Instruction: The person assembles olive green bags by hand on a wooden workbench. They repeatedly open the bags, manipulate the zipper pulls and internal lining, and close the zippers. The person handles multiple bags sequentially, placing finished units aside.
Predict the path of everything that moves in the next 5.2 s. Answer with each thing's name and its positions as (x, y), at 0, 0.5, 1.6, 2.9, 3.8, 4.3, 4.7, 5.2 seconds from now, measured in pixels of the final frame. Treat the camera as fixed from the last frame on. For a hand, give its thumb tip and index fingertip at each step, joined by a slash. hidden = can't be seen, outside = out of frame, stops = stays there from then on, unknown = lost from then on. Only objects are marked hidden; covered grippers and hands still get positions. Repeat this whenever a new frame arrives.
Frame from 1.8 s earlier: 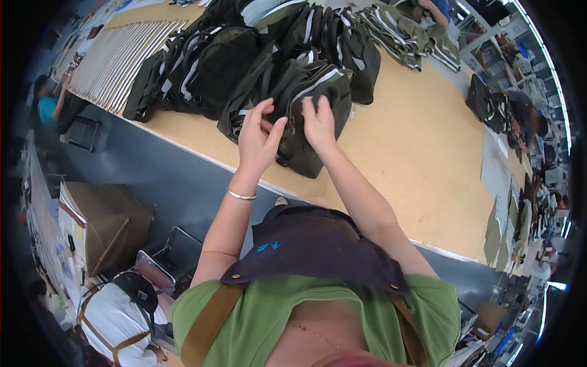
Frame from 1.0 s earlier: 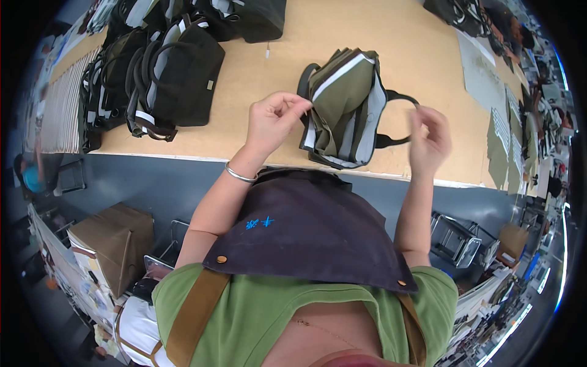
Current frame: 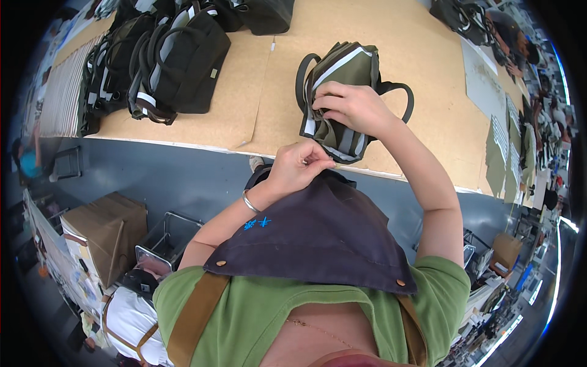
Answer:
olive green bag with handles and lining: (341, 101) (334, 100) (314, 106) (307, 106) stops
left hand: (329, 162)/(324, 160) (308, 138)/(307, 130) (320, 123)/(313, 119) (313, 115)/(304, 115) (312, 116)/(302, 116) (313, 119)/(299, 110) (308, 116)/(301, 108) (303, 112)/(294, 105)
right hand: (327, 117)/(323, 108) (330, 99)/(334, 92) (335, 100)/(332, 101) (328, 103)/(319, 104) (329, 111)/(323, 108) (329, 110)/(321, 109) (322, 110)/(314, 98) (304, 92)/(304, 95)

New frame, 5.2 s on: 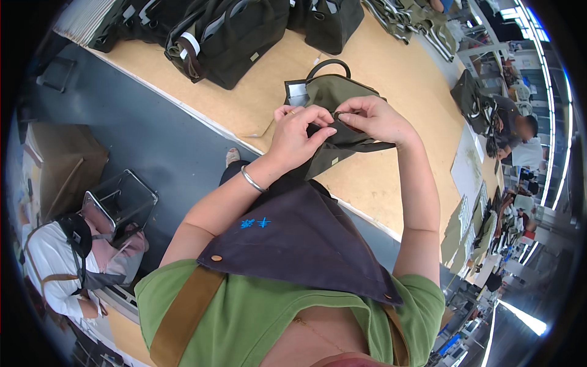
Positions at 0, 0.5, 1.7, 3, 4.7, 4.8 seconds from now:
olive green bag with handles and lining: (334, 127) (332, 124) (334, 121) (369, 133) (371, 160) (371, 160)
left hand: (332, 133)/(327, 124) (332, 124)/(324, 124) (315, 121)/(317, 101) (329, 144)/(342, 144) (377, 159)/(380, 150) (377, 159)/(380, 149)
right hand: (341, 117)/(337, 118) (343, 117)/(337, 115) (342, 131)/(343, 126) (342, 160)/(345, 156) (386, 170)/(383, 167) (386, 170)/(382, 167)

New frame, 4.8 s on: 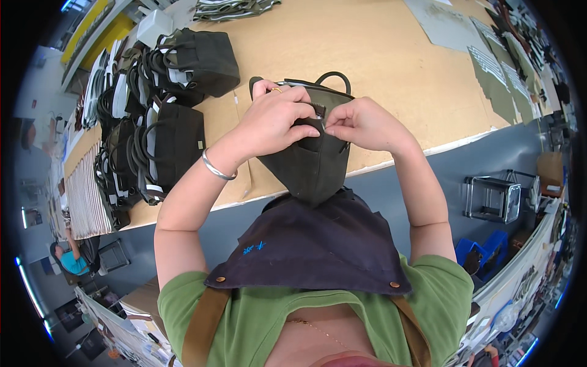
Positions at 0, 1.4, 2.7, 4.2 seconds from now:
left hand: (312, 135)/(306, 125) (305, 143)/(297, 132) (310, 134)/(300, 131) (305, 135)/(306, 134)
right hand: (334, 131)/(330, 131) (329, 145)/(322, 144) (323, 136)/(320, 137) (311, 152)/(319, 152)

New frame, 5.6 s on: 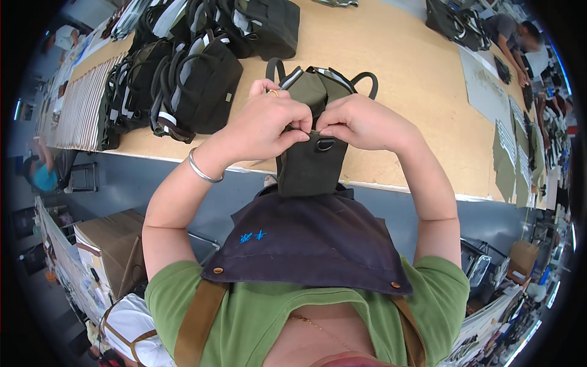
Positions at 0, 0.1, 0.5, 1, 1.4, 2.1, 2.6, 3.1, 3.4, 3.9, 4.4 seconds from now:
olive green bag with handles and lining: (313, 133) (311, 133) (303, 133) (300, 133) (311, 111) (311, 116) (330, 120) (323, 117) (321, 114) (321, 114) (317, 132)
left hand: (301, 139)/(299, 134) (299, 136)/(300, 131) (288, 131)/(285, 128) (290, 142)/(287, 139) (282, 142)/(279, 123) (291, 105)/(284, 95) (308, 170)/(317, 151) (309, 136)/(300, 131) (298, 122)/(298, 118) (319, 161)/(325, 150) (313, 143)/(313, 132)
right hand: (328, 133)/(323, 130) (329, 133)/(324, 130) (326, 128)/(316, 128) (317, 141)/(311, 135) (345, 140)/(348, 133) (365, 111)/(354, 112) (335, 152)/(325, 141) (341, 138)/(335, 131) (338, 144)/(337, 137) (331, 151)/(322, 132) (344, 125)/(327, 112)

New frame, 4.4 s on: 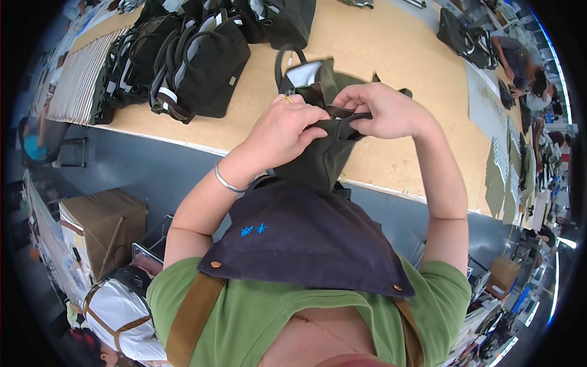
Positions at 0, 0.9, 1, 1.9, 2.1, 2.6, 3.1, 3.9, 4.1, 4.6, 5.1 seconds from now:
olive green bag with handles and lining: (327, 127) (322, 128) (321, 129) (319, 130) (318, 130) (315, 132) (315, 133) (313, 131) (313, 131) (310, 136) (307, 134)
left hand: (321, 137)/(323, 125) (325, 129)/(320, 121) (328, 129)/(321, 121) (328, 127)/(318, 124) (328, 127)/(318, 125) (326, 127)/(317, 124) (327, 127)/(317, 125) (327, 123)/(316, 122) (327, 125)/(316, 122) (322, 128)/(318, 117) (321, 115)/(317, 103)
right hand: (354, 123)/(339, 107) (346, 116)/(333, 111) (346, 117)/(334, 114) (347, 117)/(336, 113) (346, 117)/(334, 114) (345, 117)/(336, 114) (344, 117)/(333, 114) (343, 116)/(333, 115) (345, 116)/(335, 115) (349, 125)/(339, 118) (343, 119)/(339, 97)

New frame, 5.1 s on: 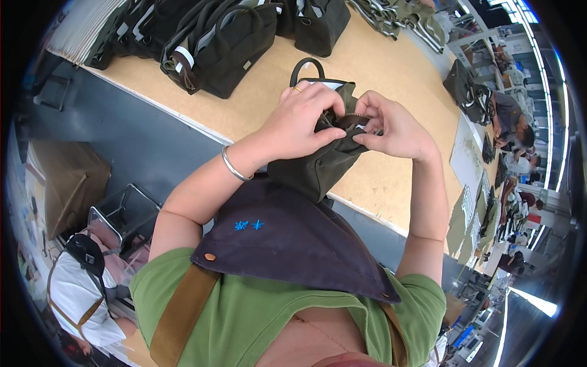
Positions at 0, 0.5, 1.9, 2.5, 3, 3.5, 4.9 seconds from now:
left hand: (340, 129)/(340, 117) (348, 121)/(346, 118) (350, 141)/(345, 134) (349, 132)/(341, 130) (350, 131)/(340, 132) (350, 131)/(340, 131) (345, 120)/(348, 113)
right hand: (358, 138)/(360, 117) (363, 132)/(368, 128) (362, 129)/(360, 123) (365, 128)/(361, 123) stops

